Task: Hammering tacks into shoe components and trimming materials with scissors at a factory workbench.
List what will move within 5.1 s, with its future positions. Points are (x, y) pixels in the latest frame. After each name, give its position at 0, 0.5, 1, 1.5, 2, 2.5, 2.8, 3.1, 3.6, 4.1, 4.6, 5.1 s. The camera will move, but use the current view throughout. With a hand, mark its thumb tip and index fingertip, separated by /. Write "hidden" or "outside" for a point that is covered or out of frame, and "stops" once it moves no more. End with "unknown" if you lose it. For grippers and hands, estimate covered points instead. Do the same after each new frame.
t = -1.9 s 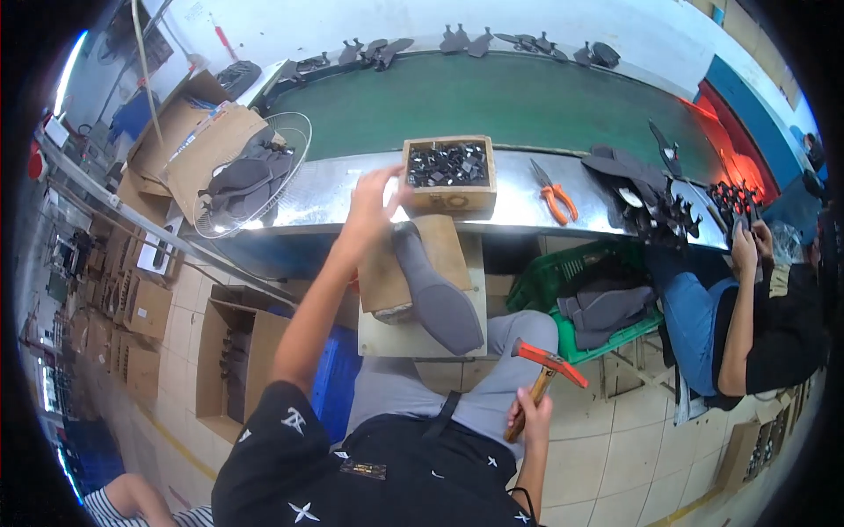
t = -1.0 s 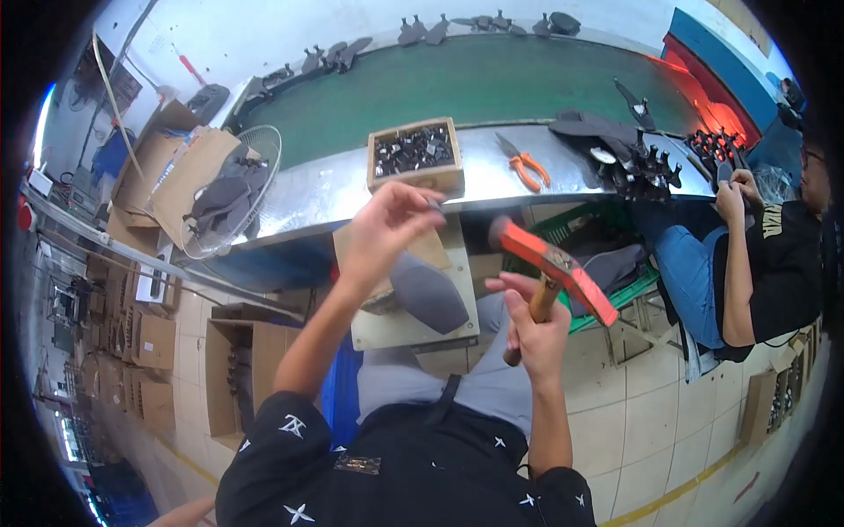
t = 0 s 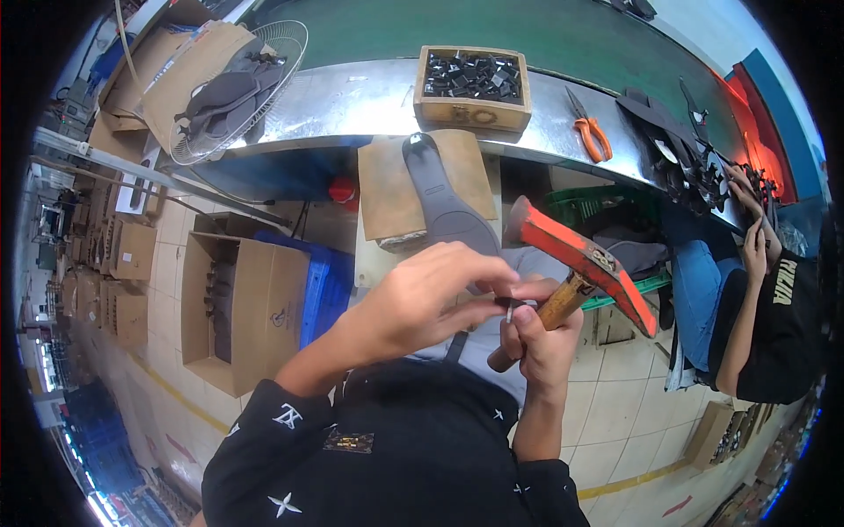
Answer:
red-headed hammer with wooden handle: (572, 291) (541, 282) (555, 299) (558, 259) (451, 127) (449, 137) (445, 137) (477, 146) (528, 116) (456, 160) (457, 152) (428, 197)
dark gray heeled shoe sole: (444, 200) (444, 200) (444, 200) (457, 213) (459, 237) (461, 239) (458, 236) (459, 236) (457, 239) (466, 239) (403, 323) (444, 373)
small black heel tip with pin: (509, 303) (485, 302) (512, 303) (519, 250) (438, 147) (438, 153) (433, 150) (443, 151) (441, 149) (432, 189) (421, 236) (459, 295)
left hand: (492, 313)/(509, 274) (471, 314)/(495, 262) outside (434, 143)/(417, 122) (444, 165)/(442, 144) (443, 167)/(442, 148) (442, 163)/(440, 144) (441, 162)/(442, 148) (443, 182)/(413, 113) (450, 183)/(441, 123) (413, 247)/(432, 236) (450, 316)/(449, 327)
right hand: (514, 310)/(513, 292) (491, 302)/(499, 292) (519, 303)/(521, 297) (528, 257)/(529, 249) (443, 148)/(448, 136) (446, 157)/(449, 143) (449, 153)/(449, 136) (488, 197)/(500, 153) (532, 195)/(551, 136) (482, 204)/(480, 154) (467, 188)/(471, 143) (464, 267)/(443, 260)

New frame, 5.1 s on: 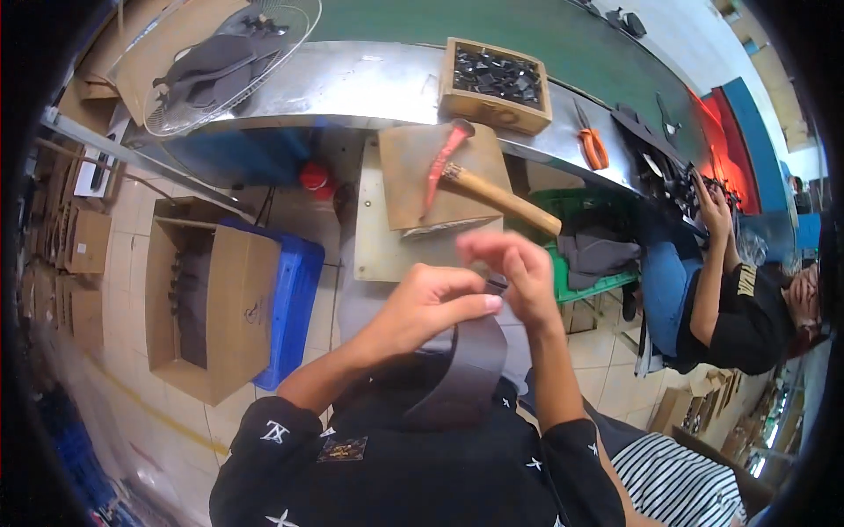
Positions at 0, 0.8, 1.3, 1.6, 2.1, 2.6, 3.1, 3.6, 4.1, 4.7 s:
orange-handled pliers: (589, 138) (589, 138) (603, 158) (553, 305) (543, 322) (547, 326) (546, 331) (577, 232) (588, 123) (588, 123)
dark gray heeled shoe sole: (472, 362) (456, 368) (460, 366) (462, 372) (467, 382) (469, 383) (463, 387) (450, 367) (412, 260) (549, 415)
small black heel tip with pin: (496, 283) (481, 283) (482, 277) (487, 291) (489, 304) (492, 306) (490, 310) (475, 277) (511, 292) (572, 318)
left hand: (492, 304)/(483, 315) (481, 303)/(487, 314) (481, 295)/(486, 306) (487, 314)/(494, 320) (488, 326)/(499, 324) (493, 331)/(504, 325) (492, 336)/(505, 338) (477, 297)/(479, 307) (317, 188)/(341, 202) (572, 350)/(571, 360)
right hand: (504, 256)/(472, 249) (586, 165)/(576, 170) (597, 168)/(583, 163) (557, 342)/(547, 319) (573, 358)/(554, 328) (576, 355)/(556, 336) (580, 361)/(557, 354) (576, 265)/(573, 250) (601, 142)/(610, 133) (608, 340)/(591, 272)

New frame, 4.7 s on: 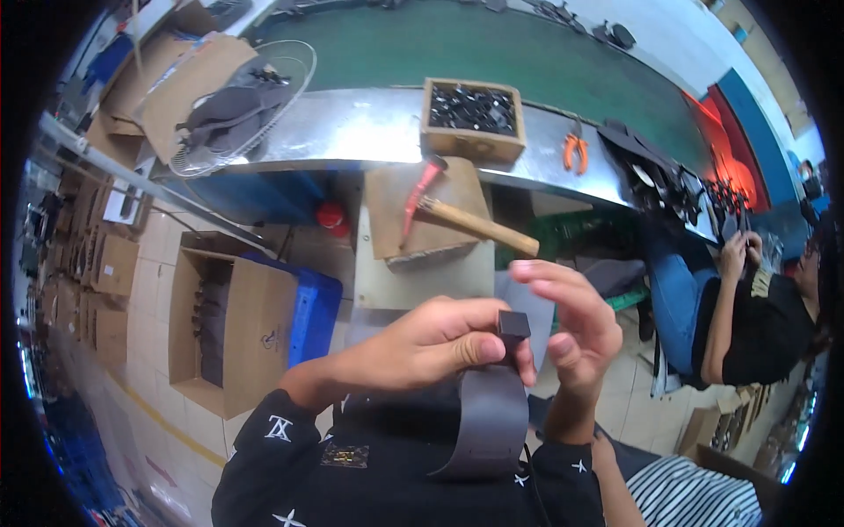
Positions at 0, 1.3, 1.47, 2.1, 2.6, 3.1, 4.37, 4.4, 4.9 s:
red-headed hammer with wooden handle: (452, 216) (452, 216) (452, 216) (452, 216) (452, 216) (452, 216) (544, 217) (558, 222) (600, 326)
dark gray heeled shoe sole: (491, 415) (443, 483) (453, 473) (495, 319) (573, 335) (614, 251) hidden hidden hidden
small black heel tip with pin: (513, 324) (527, 447) (526, 418) (479, 245) hidden hidden hidden hidden hidden
left hand: (506, 351)/(521, 366) (501, 459)/(498, 489) (502, 432)/(505, 461) (484, 251)/(490, 257) (534, 275)/(536, 259) (530, 286)/(533, 263) (487, 190)/(471, 162) (487, 181)/(471, 153) (484, 85)/(481, 79)
right hand: (550, 344)/(533, 280) (533, 464)/(529, 419) (531, 424)/(516, 393) (517, 348)/(507, 324) (585, 350)/(578, 334) (615, 259)/(623, 259) (554, 247)/(565, 233) (564, 252)/(571, 245) (587, 324)/(574, 328)

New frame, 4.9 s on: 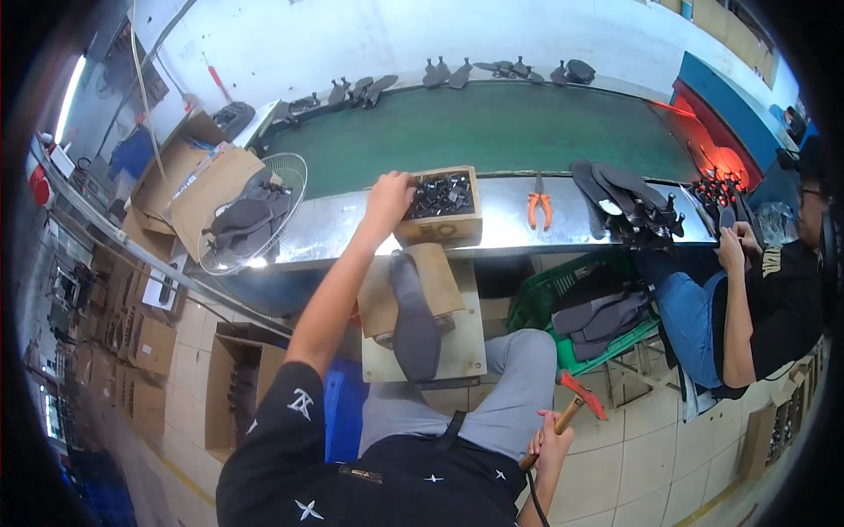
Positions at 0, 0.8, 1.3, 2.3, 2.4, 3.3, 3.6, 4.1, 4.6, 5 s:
red-headed hammer with wooden handle: (570, 411) (562, 379) (539, 305) (438, 227) (442, 228) (437, 264) (479, 240) (447, 278) (414, 310) (414, 310)
dark gray heeled shoe sole: (413, 320) (413, 320) (413, 320) (440, 325) (440, 326) (439, 333) (437, 327) (443, 336) (446, 472) (436, 510)
small black heel tip with pin: hidden hidden (428, 306) (416, 261) (415, 260) (416, 265) (416, 262) (420, 268) (434, 396) (437, 449)
left hand: (409, 185)/(407, 178) (412, 179)/(408, 176) (413, 308)/(417, 298) (417, 274)/(415, 254) (417, 275)/(414, 255) (416, 278)/(418, 264) (420, 284)/(393, 238) (419, 285)/(415, 267) (423, 421)/(436, 424) (414, 466)/(432, 472)
right hand: (553, 411)/(540, 415) (538, 381)/(529, 380) (457, 328)/(459, 304) (420, 262)/(421, 250) (421, 262)/(422, 253) (437, 295)/(434, 261) (454, 290)/(458, 247) (449, 307)/(446, 273) (419, 392)/(403, 364) (428, 468)/(431, 436)

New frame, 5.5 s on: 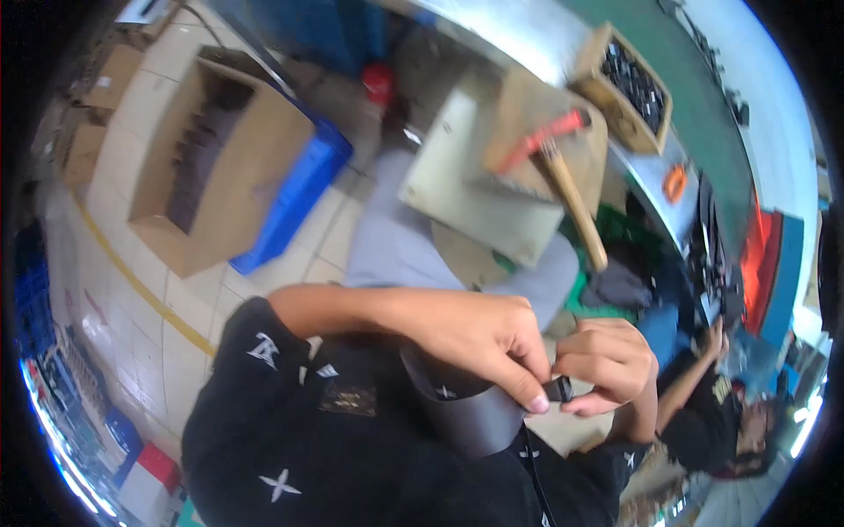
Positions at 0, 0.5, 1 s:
right hand: (558, 419)/(557, 364) (663, 279)/(659, 273) (727, 251)/(731, 272)

